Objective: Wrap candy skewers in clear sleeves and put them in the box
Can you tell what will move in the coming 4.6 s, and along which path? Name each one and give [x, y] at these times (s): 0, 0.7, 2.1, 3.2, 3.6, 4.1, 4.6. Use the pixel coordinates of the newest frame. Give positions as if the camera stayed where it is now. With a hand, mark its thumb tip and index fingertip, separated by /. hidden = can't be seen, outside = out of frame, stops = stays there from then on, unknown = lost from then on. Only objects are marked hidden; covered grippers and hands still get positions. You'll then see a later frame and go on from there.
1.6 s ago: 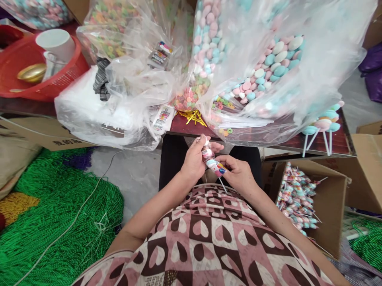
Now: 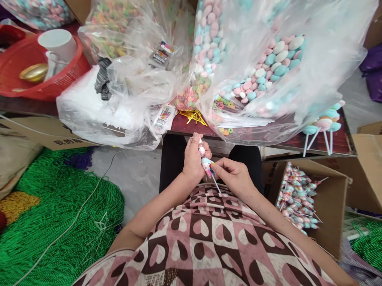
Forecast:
pastel candy skewer in clear sleeve: [205, 161] [207, 156] [215, 135] [227, 132] [201, 130] [166, 121] [166, 121]
left hand: [197, 130]/[202, 136] [197, 123]/[203, 126] [223, 146]/[229, 151] [222, 148]/[219, 156] [197, 141]/[200, 151] [171, 133]/[176, 140] [170, 134]/[176, 141]
right hand: [211, 165]/[213, 172] [211, 167]/[214, 176] [224, 156]/[216, 151] [224, 134]/[226, 123] [197, 133]/[198, 131] [197, 119]/[193, 120] [199, 114]/[195, 117]

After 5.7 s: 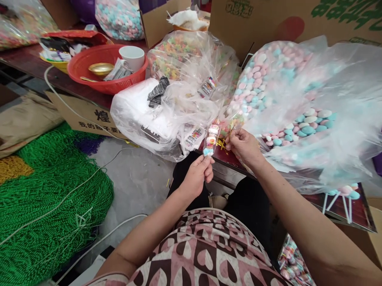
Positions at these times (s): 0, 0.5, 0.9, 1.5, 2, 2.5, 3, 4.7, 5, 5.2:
pastel candy skewer in clear sleeve: [211, 141] [222, 145] [226, 147] [250, 171] [246, 158] [247, 154] [273, 187] [338, 255] hidden hidden
gold twist tie: [227, 138] [218, 161] [219, 162] [238, 181] [237, 173] [239, 172] [275, 161] hidden hidden hidden
right hand: [227, 134]/[232, 137] [223, 164]/[220, 164] [225, 168]/[221, 165] [239, 180]/[235, 167] [238, 174]/[237, 175] [244, 174]/[239, 177] [283, 165]/[274, 167] [337, 245]/[344, 254] [290, 222]/[283, 215] [254, 206]/[248, 206]

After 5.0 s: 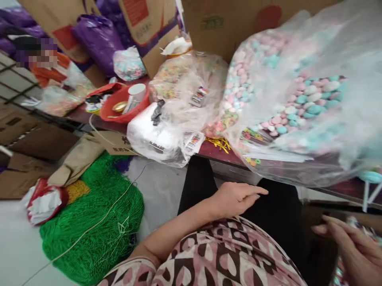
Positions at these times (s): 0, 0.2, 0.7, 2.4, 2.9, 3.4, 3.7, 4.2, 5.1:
left hand: [256, 195]/[267, 192] [221, 170]/[228, 167] [145, 134]/[148, 131] unknown
right hand: [315, 220]/[309, 213] [262, 203]/[259, 204] [214, 165]/[212, 160] unknown

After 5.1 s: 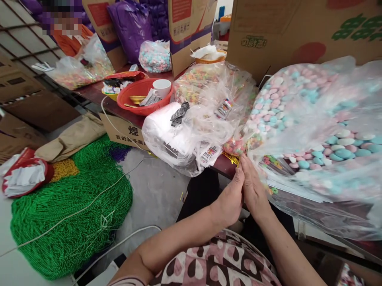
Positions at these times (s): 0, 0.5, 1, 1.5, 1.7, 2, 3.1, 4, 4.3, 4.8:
dark striped cloth: [180, 114] [180, 114] [180, 114] [180, 114] [180, 114] [180, 114] [179, 109] [267, 174] [240, 168] [172, 110]
left hand: [238, 165]/[253, 158] [229, 161]/[250, 156] [255, 174]/[263, 174] [221, 155]/[220, 154] [216, 152]/[213, 149] [211, 147]/[209, 145] [182, 100]/[178, 110] [278, 200]/[283, 177] [242, 175]/[243, 159] [174, 96]/[175, 102]
right hand: [243, 174]/[240, 156] [234, 178]/[233, 159] [247, 178]/[246, 163] [262, 182]/[259, 168] [253, 185]/[249, 173] [245, 187]/[239, 180] [240, 183]/[234, 178] [296, 163]/[266, 159] [255, 175]/[236, 161] [226, 196]/[217, 176]

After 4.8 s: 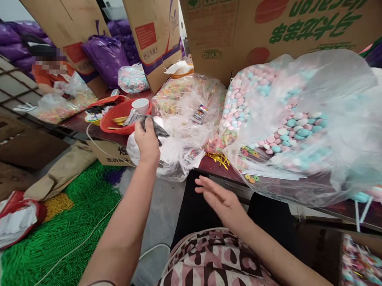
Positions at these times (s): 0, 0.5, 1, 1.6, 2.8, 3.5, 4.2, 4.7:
clear printed sleeve: hidden hidden hidden [208, 161] [251, 196] [275, 195] [260, 177] [254, 183]
pastel candy skewer: hidden hidden hidden hidden outside outside outside [331, 201]
left hand: [146, 114]/[150, 119] [200, 153]/[200, 156] [196, 152]/[193, 150] [207, 174]/[217, 171] [241, 188]/[239, 197] [255, 183]/[250, 191] [251, 177]/[251, 186] [242, 179]/[240, 187]
right hand: [204, 194]/[197, 177] [226, 199]/[220, 197] [228, 199]/[221, 197] [233, 188]/[221, 187] [266, 191]/[266, 204] [315, 199]/[299, 204] outside/[374, 207] [367, 233]/[361, 230]

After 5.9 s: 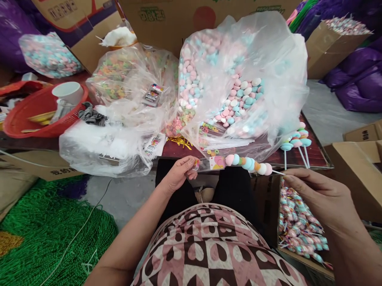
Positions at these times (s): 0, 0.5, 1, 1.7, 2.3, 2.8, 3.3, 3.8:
clear printed sleeve: [209, 164] [212, 165] [214, 168] [215, 169] [200, 145] [202, 150] [198, 145] [201, 144]
pastel candy skewer: [249, 164] [251, 166] [245, 171] [228, 172] [221, 160] [212, 158] [202, 149] [202, 146]
left hand: [195, 159]/[199, 164] [197, 161]/[202, 166] [200, 161]/[202, 167] [204, 162]/[206, 163] [207, 154]/[208, 158] [215, 156]/[217, 159] [217, 162]/[216, 166] [217, 164]/[217, 169]
right hand: [283, 177]/[283, 175] [285, 180]/[284, 178] [280, 181]/[278, 180] [257, 184]/[255, 185] [244, 182]/[242, 181] [227, 173]/[221, 171] [220, 173]/[215, 176] [218, 173]/[212, 159]

